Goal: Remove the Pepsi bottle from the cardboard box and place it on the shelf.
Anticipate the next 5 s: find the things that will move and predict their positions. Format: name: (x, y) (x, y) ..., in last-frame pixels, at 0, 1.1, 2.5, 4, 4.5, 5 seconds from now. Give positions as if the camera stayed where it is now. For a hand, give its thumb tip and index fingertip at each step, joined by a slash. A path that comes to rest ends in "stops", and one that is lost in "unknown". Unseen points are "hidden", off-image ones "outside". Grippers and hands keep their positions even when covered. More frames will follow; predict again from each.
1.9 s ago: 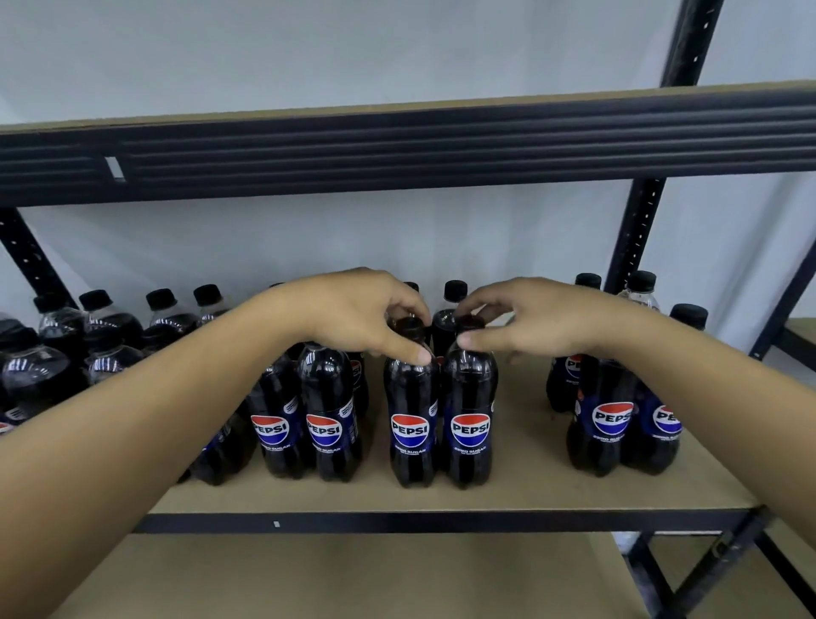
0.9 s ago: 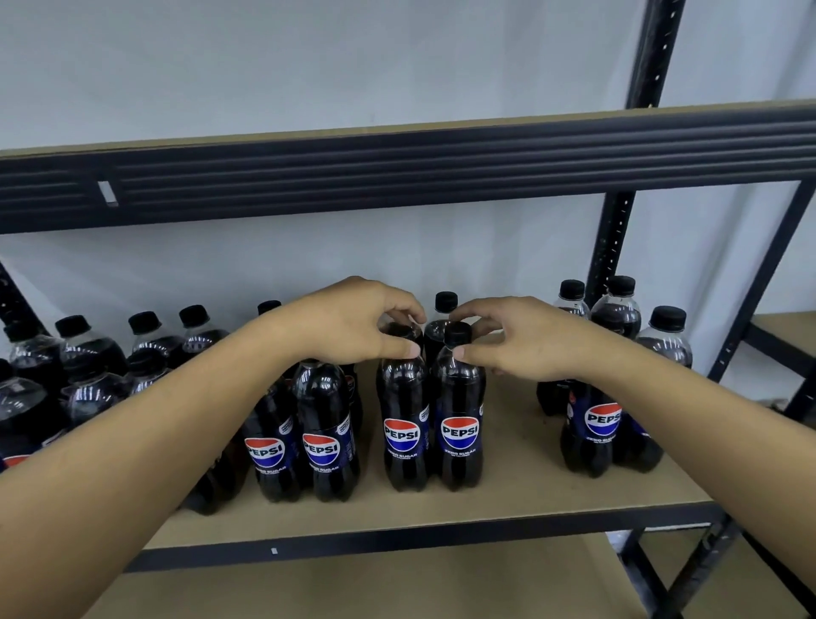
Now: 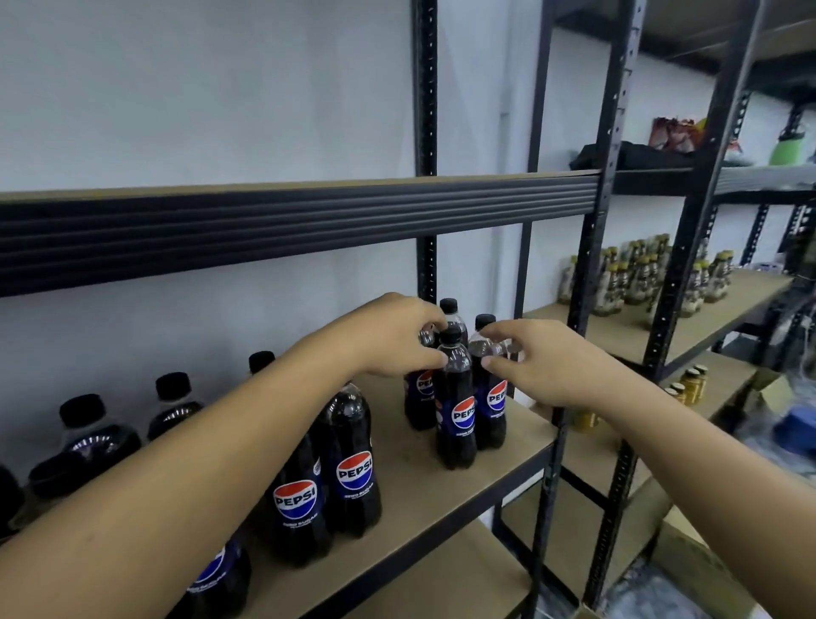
Pepsi bottle: (455, 402) (451, 411) (432, 418) (425, 416) stops
Pepsi bottle: (488, 389) (489, 392) (473, 397) (464, 399) stops
Pepsi bottle: (422, 383) (422, 383) (422, 383) (406, 355) (381, 363) (381, 360)
Pepsi bottle: (450, 322) (450, 322) (450, 322) (446, 337) (421, 345) (424, 345)
left hand: (449, 357)/(448, 328) (456, 369)/(450, 333) (436, 377)/(430, 338) (421, 333)/(418, 326) (391, 344)/(403, 334) (397, 342)/(402, 331)
right hand: (484, 355)/(479, 325) (478, 349)/(464, 322) (470, 364)/(462, 343) (435, 315)/(431, 312) (415, 321)/(410, 319) (416, 322)/(411, 317)

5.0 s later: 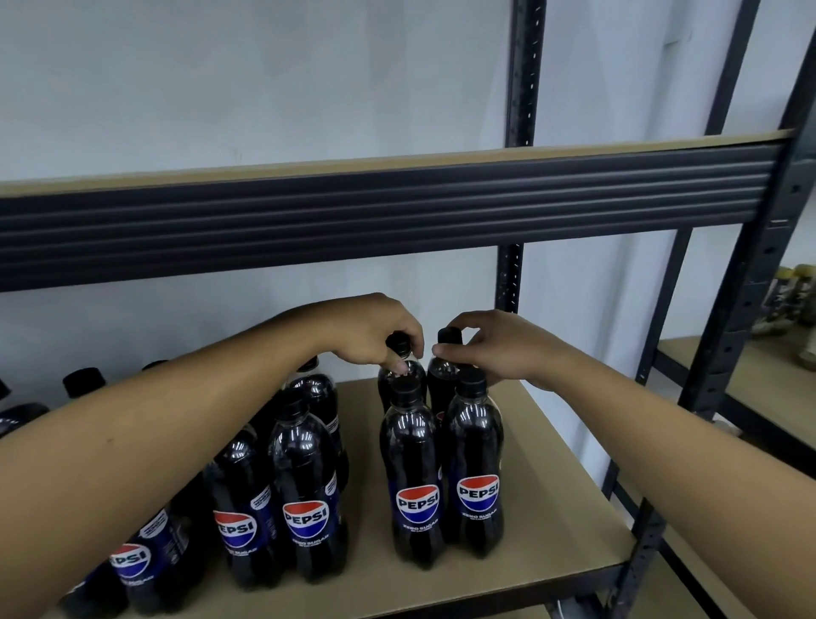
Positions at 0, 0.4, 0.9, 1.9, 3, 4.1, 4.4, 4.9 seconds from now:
Pepsi bottle: (412, 475) (412, 475) (414, 479) (406, 454) (411, 464) stops
Pepsi bottle: (474, 466) (474, 466) (476, 469) (464, 450) (469, 456) stops
Pepsi bottle: (51, 542) (51, 542) (51, 542) (51, 542) (51, 542) (51, 542) (51, 542) (67, 519)
Pepsi bottle: (147, 546) (147, 546) (147, 546) (147, 546) (147, 546) (147, 546) (147, 546) (142, 509)
left hand: (408, 368)/(422, 353) (411, 363)/(424, 343) (432, 443)/(435, 390) (440, 524)/(396, 446) outside/(261, 580) outside/(160, 588) outside/(29, 617) (82, 610)/(59, 528)
right hand: (432, 349)/(439, 338) (438, 342)/(443, 333) (463, 434)/(446, 369) (480, 541)/(474, 480) outside/(356, 558) outside/(254, 593) outside/(174, 576) (130, 605)/(175, 531)

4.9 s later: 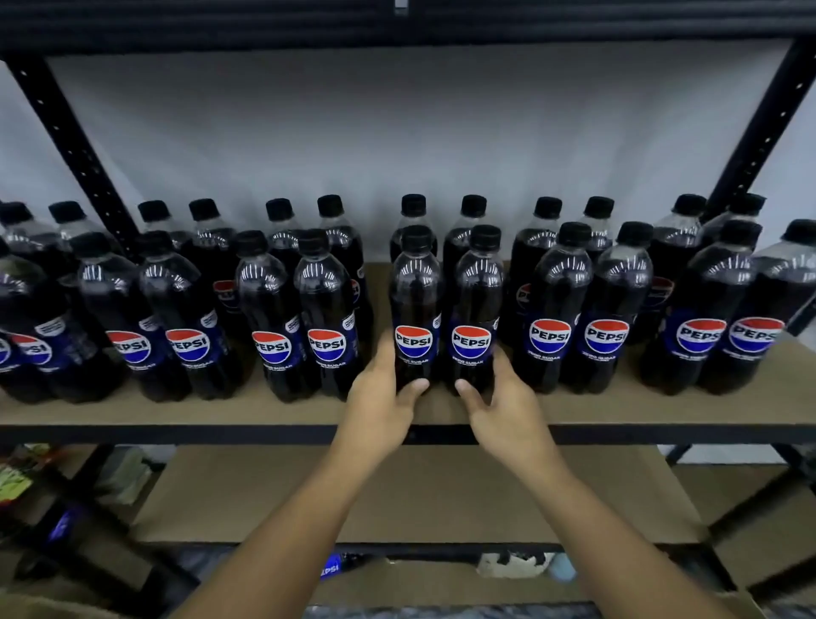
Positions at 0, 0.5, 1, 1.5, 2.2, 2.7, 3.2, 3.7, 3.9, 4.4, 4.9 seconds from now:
Pepsi bottle: (125, 322) (125, 322) (125, 322) (125, 322) (125, 322) (138, 315) stops
Pepsi bottle: (38, 329) (38, 329) (38, 329) (38, 329) (38, 329) (38, 329) (38, 329) (39, 320) (58, 318) stops
left hand: (423, 381)/(397, 321) (417, 391)/(392, 336) (306, 432)/(295, 400) (287, 387)/(263, 332) (122, 418)/(121, 388) (154, 388)/(127, 332) outside/(14, 411) (4, 393)/outside (7, 393)/outside outside outside/(197, 593)
right hand: (462, 382)/(481, 338) (460, 393)/(487, 342) (356, 430)/(360, 382) (326, 384)/(349, 338) (155, 433)/(197, 382) (181, 388)/(223, 344) (0, 469)/(58, 412) (49, 390)/(86, 344) (62, 389)/(111, 346) (16, 466)/(78, 414) outside

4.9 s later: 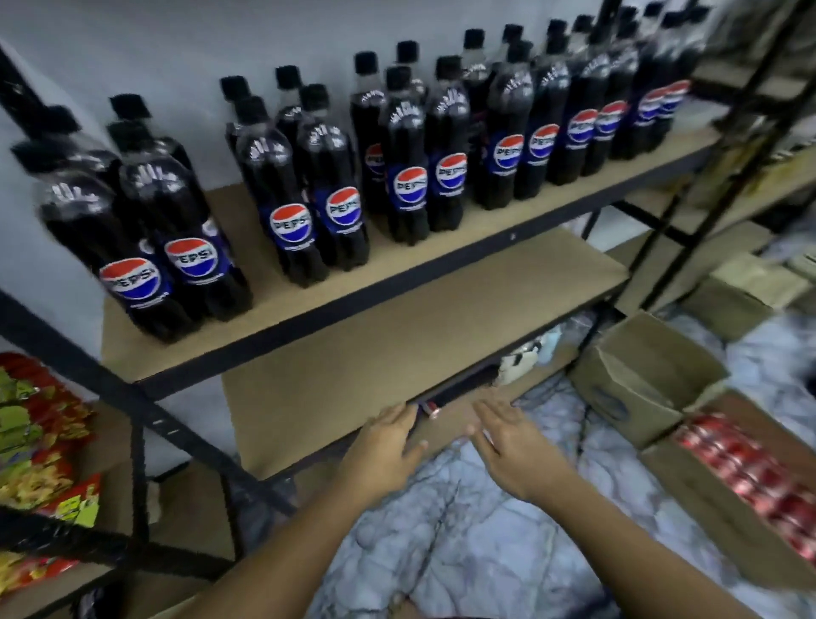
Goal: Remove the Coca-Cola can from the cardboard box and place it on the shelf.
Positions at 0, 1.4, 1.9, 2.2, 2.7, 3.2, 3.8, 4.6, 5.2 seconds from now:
cardboard box of Coca-Cola cans: (746, 485) (746, 485) (746, 485) (746, 485) (756, 487) (757, 488) (759, 526) (656, 509) (550, 474)
left hand: (423, 440)/(408, 417) (775, 426)/(777, 410) (806, 413)/(796, 401) (756, 433)/(741, 420) (705, 428)/(699, 404) (700, 421)/(698, 414) (681, 475)/(678, 470) (577, 487)/(571, 480) (485, 506)/(476, 499)
right hand: (472, 426)/(476, 400) outside outside outside outside outside outside (752, 536)/(753, 539) (618, 457)/(620, 459)

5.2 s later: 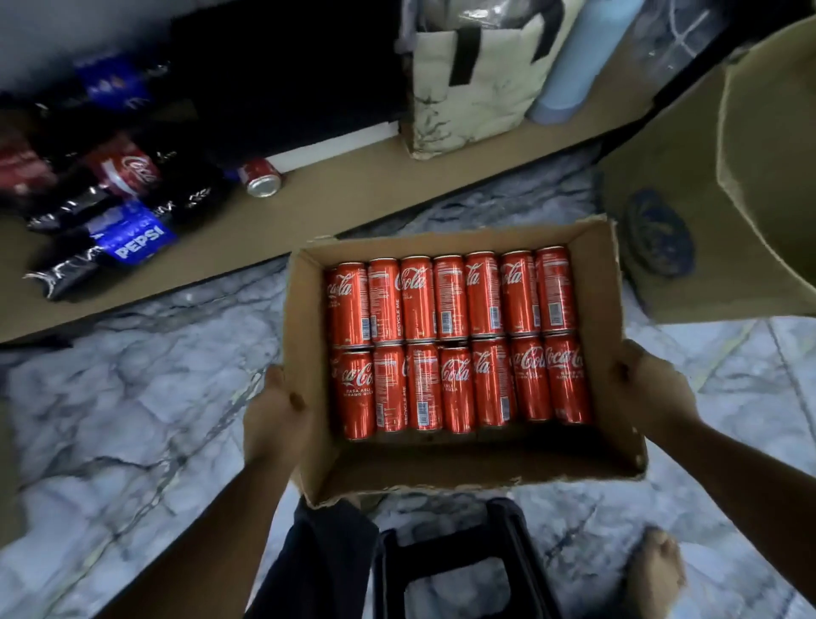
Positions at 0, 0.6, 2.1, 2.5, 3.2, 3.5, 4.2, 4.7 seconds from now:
cardboard box of Coca-Cola cans: (459, 357) (420, 315) (416, 310) stops
left hand: (288, 400)/(280, 380) (270, 393)/(256, 368) unknown
right hand: (618, 368)/(620, 371) (562, 293)/(567, 265) unknown

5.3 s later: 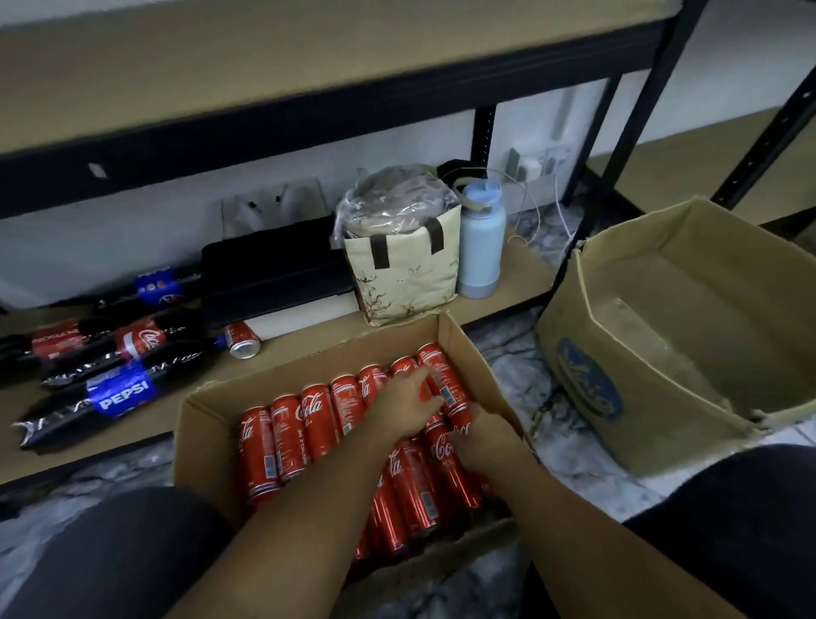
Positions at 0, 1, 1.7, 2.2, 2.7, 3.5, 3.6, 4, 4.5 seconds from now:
red Coca-Cola can: (442, 376) (450, 378) (424, 356) (374, 291) outside outside outside outside outside
red Coca-Cola can: (474, 440) (467, 444) (464, 419) (446, 278) outside outside outside outside outside
left hand: (442, 398)/(431, 365) (473, 381)/(422, 343) (440, 384)/(419, 335) (396, 326)/(377, 225) outside outside outside outside outside
right hand: (449, 432)/(463, 415) (454, 442)/(468, 420) (450, 433)/(468, 406) (422, 282)/(443, 212) outside outside outside outside outside

